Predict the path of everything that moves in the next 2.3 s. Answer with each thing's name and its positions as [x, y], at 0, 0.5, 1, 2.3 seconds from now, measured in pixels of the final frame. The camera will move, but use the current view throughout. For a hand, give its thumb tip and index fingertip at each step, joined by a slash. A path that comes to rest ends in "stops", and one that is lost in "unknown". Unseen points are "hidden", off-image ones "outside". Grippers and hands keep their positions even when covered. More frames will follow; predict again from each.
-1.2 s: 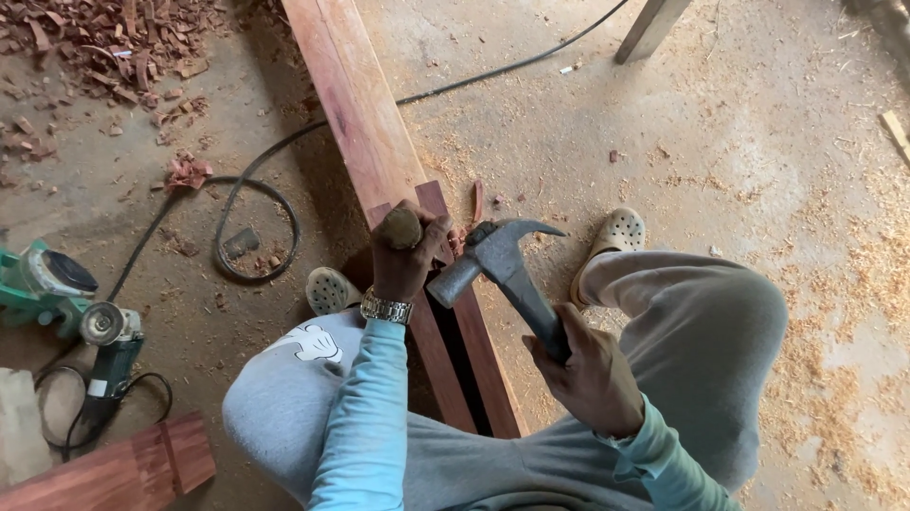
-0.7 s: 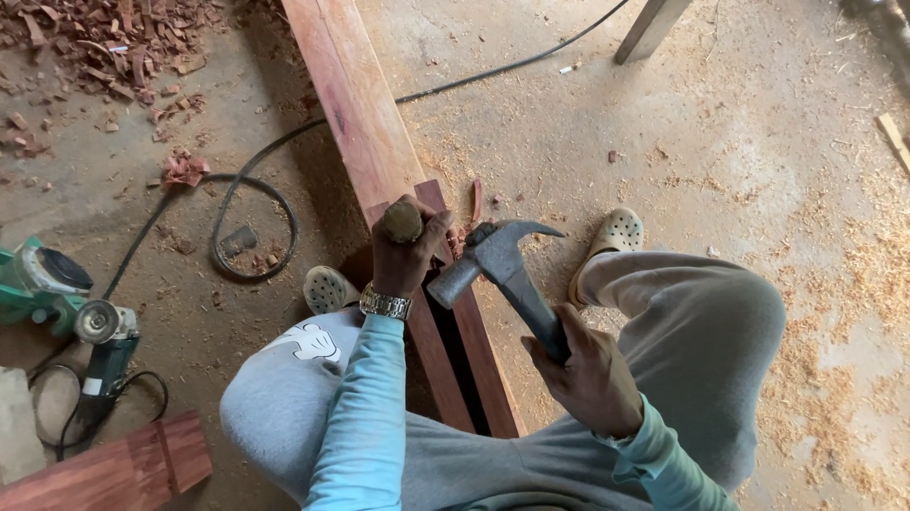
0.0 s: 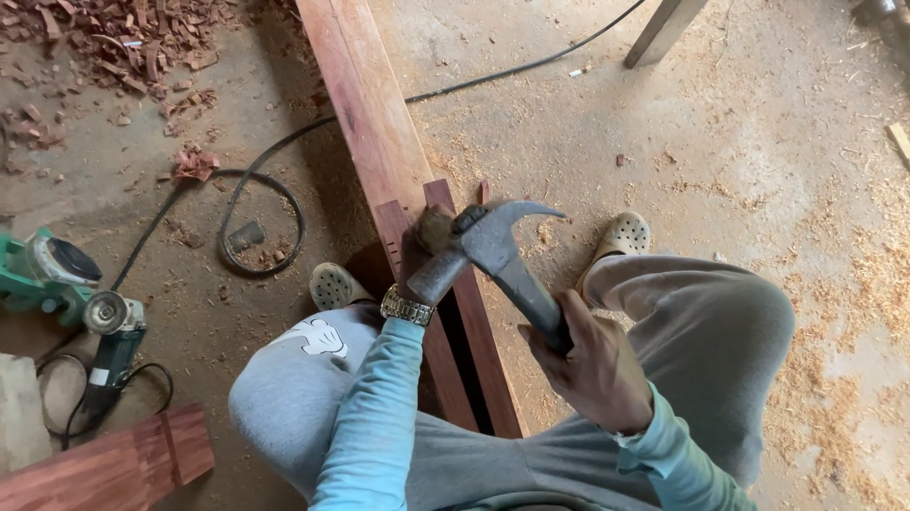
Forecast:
steel claw hammer: [505, 264] [472, 253] [481, 247] [479, 244]
left hand: [460, 243]/[451, 213] [470, 247]/[460, 221] [474, 242]/[471, 221] [472, 255]/[448, 226]
right hand: [525, 335]/[548, 319] [532, 307]/[539, 294] [539, 308]/[546, 286] [534, 311]/[535, 291]

